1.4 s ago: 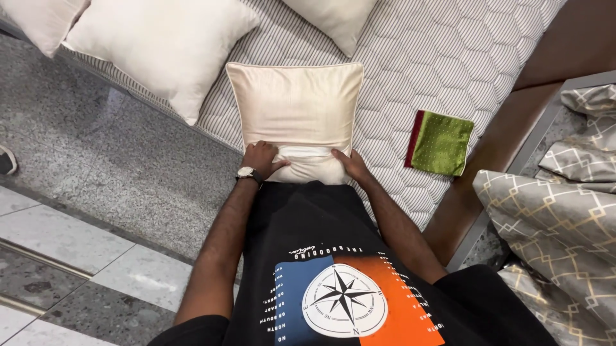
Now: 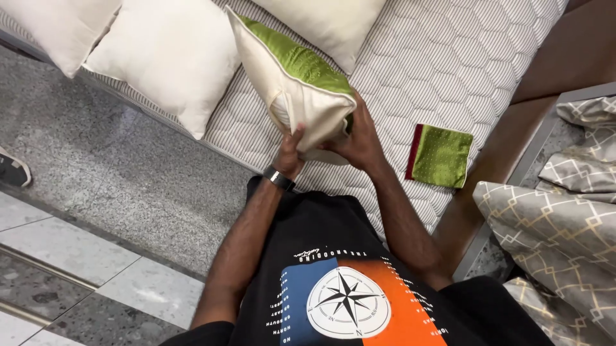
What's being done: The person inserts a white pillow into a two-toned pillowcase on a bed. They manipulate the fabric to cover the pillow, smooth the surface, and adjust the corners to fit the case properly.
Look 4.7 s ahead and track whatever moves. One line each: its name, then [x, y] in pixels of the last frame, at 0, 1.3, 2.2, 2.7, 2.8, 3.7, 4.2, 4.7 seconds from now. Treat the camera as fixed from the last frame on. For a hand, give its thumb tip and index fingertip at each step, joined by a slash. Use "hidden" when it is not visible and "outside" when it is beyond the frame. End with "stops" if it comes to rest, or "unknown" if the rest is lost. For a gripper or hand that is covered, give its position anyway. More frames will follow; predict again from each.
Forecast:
purple and green cushion with cream back: [296, 88] [275, 89] [283, 128] [282, 131] [282, 131] [282, 129] [296, 129] [323, 80]
left hand: [301, 125]/[303, 110] [317, 123]/[320, 120] [297, 159]/[276, 119] [298, 169]/[270, 126] [298, 168]/[270, 125] [298, 161]/[271, 121] [300, 167]/[279, 126] [328, 142]/[322, 127]
right hand: [315, 147]/[345, 84] [328, 132]/[343, 107] [311, 160]/[335, 126] [289, 163]/[303, 115] [288, 160]/[304, 112] [288, 155]/[309, 111] [337, 152]/[338, 162] [348, 89]/[354, 89]

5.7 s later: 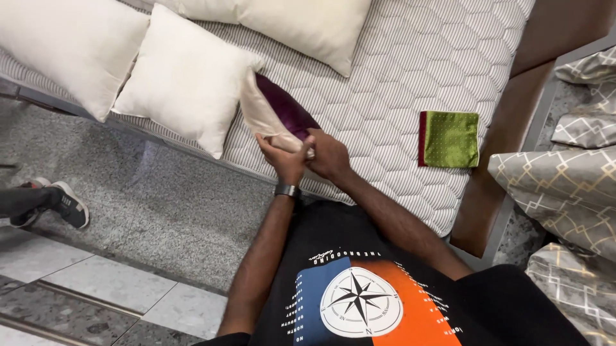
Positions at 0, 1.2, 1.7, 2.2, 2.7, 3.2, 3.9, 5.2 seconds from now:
purple and green cushion with cream back: [277, 115] [304, 117] [304, 139] [304, 148] [302, 136] [299, 133] [296, 138] [309, 147]
left hand: [310, 138]/[254, 134] [313, 153]/[289, 122] [313, 172]/[297, 126] [316, 178]/[296, 134] [312, 168]/[290, 124] [309, 165]/[273, 130] [298, 170]/[251, 144] [276, 171]/[276, 172]
right hand: [304, 156]/[312, 129] [320, 162]/[335, 136] [308, 140]/[318, 111] [307, 138]/[325, 108] [308, 140]/[325, 99] [309, 163]/[335, 127] [313, 177]/[355, 151] [369, 172]/[368, 176]

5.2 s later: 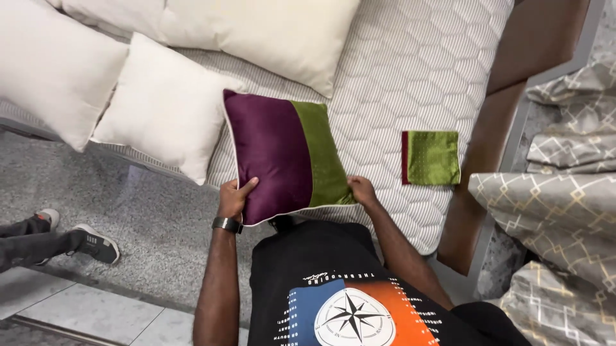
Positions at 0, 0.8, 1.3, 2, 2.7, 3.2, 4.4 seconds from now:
purple and green cushion with cream back: [289, 156] [288, 164] [286, 172] [307, 177] [433, 76] [438, 61] [438, 61]
green and red pillowcase with cream back: [430, 158] [430, 158] [430, 158] [430, 158] [430, 158] [427, 158] [251, 207]
left hand: [254, 179]/[255, 180] [251, 182]/[227, 178] [271, 205]/[250, 181] [285, 219]/[276, 214] [384, 92]/[373, 91] [313, 198]/[301, 189] [261, 199]/[245, 176]
right hand: [348, 178]/[347, 182] [326, 151]/[328, 119] [328, 162]/[329, 148] [341, 218]/[344, 197] [468, 114]/[480, 106] [428, 175]/[456, 171] [285, 243]/[283, 226]

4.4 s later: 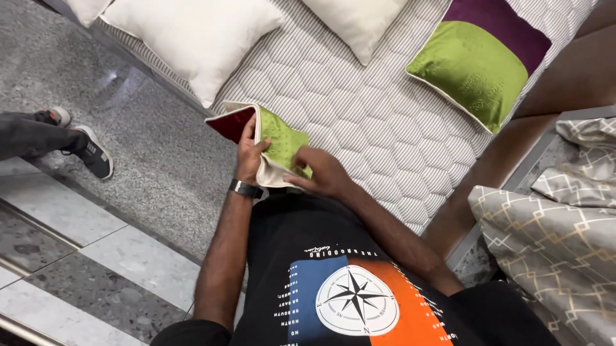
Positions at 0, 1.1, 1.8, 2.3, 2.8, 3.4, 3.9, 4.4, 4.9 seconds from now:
green and red pillowcase with cream back: [265, 142] [330, 129] [334, 130] [343, 134] [346, 128] [341, 120] [365, 157] [321, 102] [302, 119]
left hand: [273, 140]/[263, 112] [309, 173]/[313, 169] [331, 192]/[334, 190] [334, 187]/[332, 181] [326, 165]/[322, 157] [303, 123]/[303, 103] [347, 128]/[349, 134] [316, 133]/[320, 124] [318, 146]/[326, 140]
right hand: [288, 187]/[291, 171] [360, 173]/[366, 167] [346, 162]/[353, 139] [349, 155]/[360, 137] [344, 149]/[356, 133] [365, 138]/[362, 132] [412, 133]/[398, 132] [343, 138]/[341, 134] [329, 128]/[324, 132]

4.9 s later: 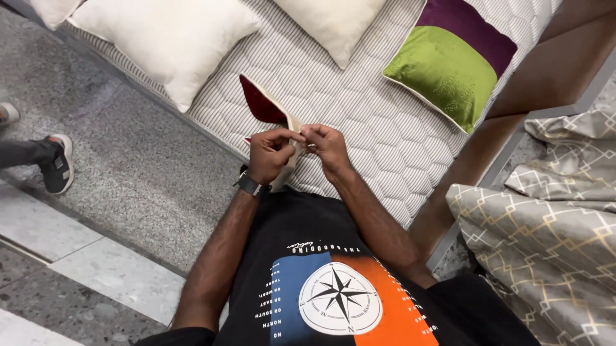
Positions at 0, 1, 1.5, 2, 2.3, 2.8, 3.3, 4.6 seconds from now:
green and red pillowcase with cream back: [277, 120] [299, 169] [304, 132] [290, 121] [288, 154] [271, 74] [207, 79] [207, 79]
small white pillow with pink patch: [168, 37] [168, 37] [168, 37] [168, 37] [168, 37] [168, 37] [168, 37] [216, 12]
left hand: [294, 146]/[301, 141] [319, 150]/[324, 149] [270, 158]/[263, 172] [254, 154]/[249, 151] [252, 175]/[250, 179] [222, 123]/[220, 106] [225, 134]/[220, 138] [225, 118]/[210, 108]
right hand: [304, 128]/[299, 133] [315, 154]/[309, 135] [305, 123]/[302, 122] [339, 127]/[344, 128] [340, 173]/[343, 174] [351, 34]/[349, 31] [304, 101]/[305, 88] [243, 24]/[255, 19]

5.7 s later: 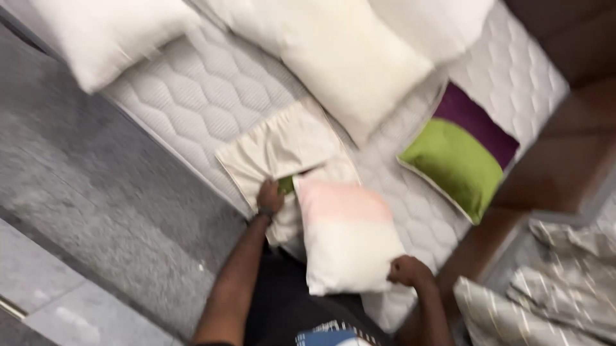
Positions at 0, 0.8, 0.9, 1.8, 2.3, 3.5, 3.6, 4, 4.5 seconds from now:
small white pillow with pink patch: [346, 235] [347, 215] [347, 213] [339, 206] [330, 190] [336, 188] [337, 190] [334, 194] [332, 197]
left hand: [284, 189]/[277, 175] [268, 190]/[262, 174] [266, 185]/[258, 179] [274, 176]/[269, 175] [275, 186]/[276, 178] [274, 196]/[276, 191] [275, 197]/[278, 192] [276, 195]/[277, 187] [280, 199]/[280, 183]
right hand: [387, 275]/[393, 272] [382, 242]/[389, 240] [381, 244]/[387, 243] [317, 253]/[322, 214] [299, 193]/[314, 164] [292, 230]/[283, 190] [295, 231]/[284, 192] [351, 174]/[375, 154] [364, 204]/[357, 202]

